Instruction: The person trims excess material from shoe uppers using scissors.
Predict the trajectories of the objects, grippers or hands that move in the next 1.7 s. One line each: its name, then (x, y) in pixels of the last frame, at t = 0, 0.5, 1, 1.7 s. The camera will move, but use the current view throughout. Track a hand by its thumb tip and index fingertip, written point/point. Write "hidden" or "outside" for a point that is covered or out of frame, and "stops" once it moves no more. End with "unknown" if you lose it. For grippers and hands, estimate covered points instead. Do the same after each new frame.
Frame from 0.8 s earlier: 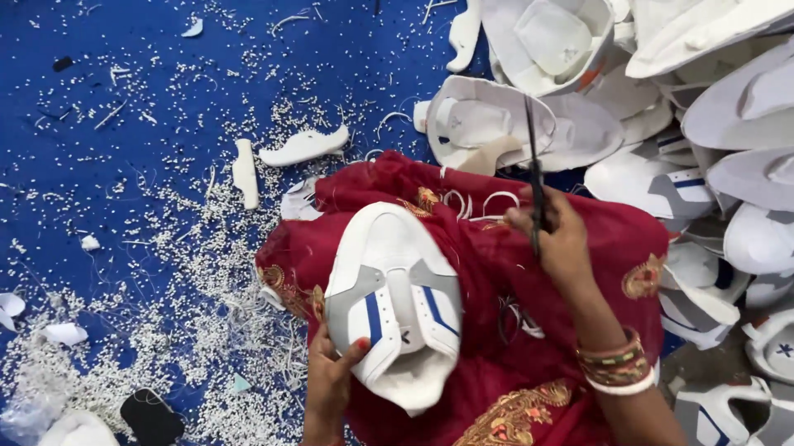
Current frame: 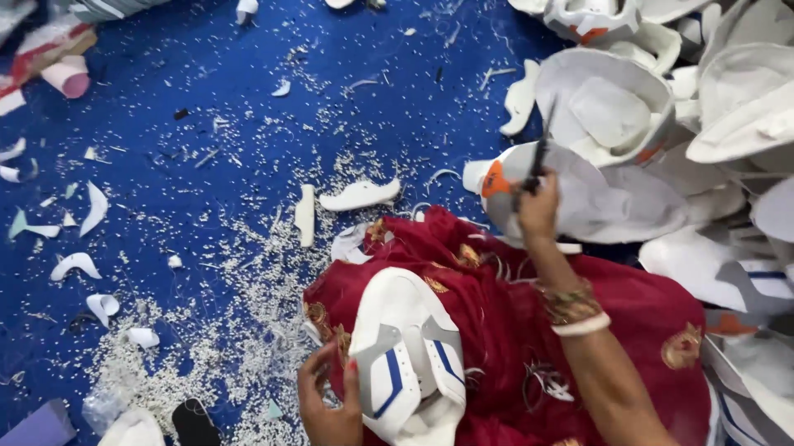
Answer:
black metal scissors: (540, 159) (638, 301) (618, 288) (615, 288)
white shoe upper with grey panels and blue stripes: (406, 357) (421, 342) stops
white shoe upper with grey panels and blue stripes: (536, 192) (553, 292) (521, 282) (522, 283)
left hand: (361, 365)/(339, 347) (516, 338)/(478, 292) (498, 363)/(441, 292) (507, 355)/(449, 289)
right hand: (516, 187)/(528, 173) (631, 338)/(594, 314) (582, 351)/(574, 311) (582, 344)/(577, 307)

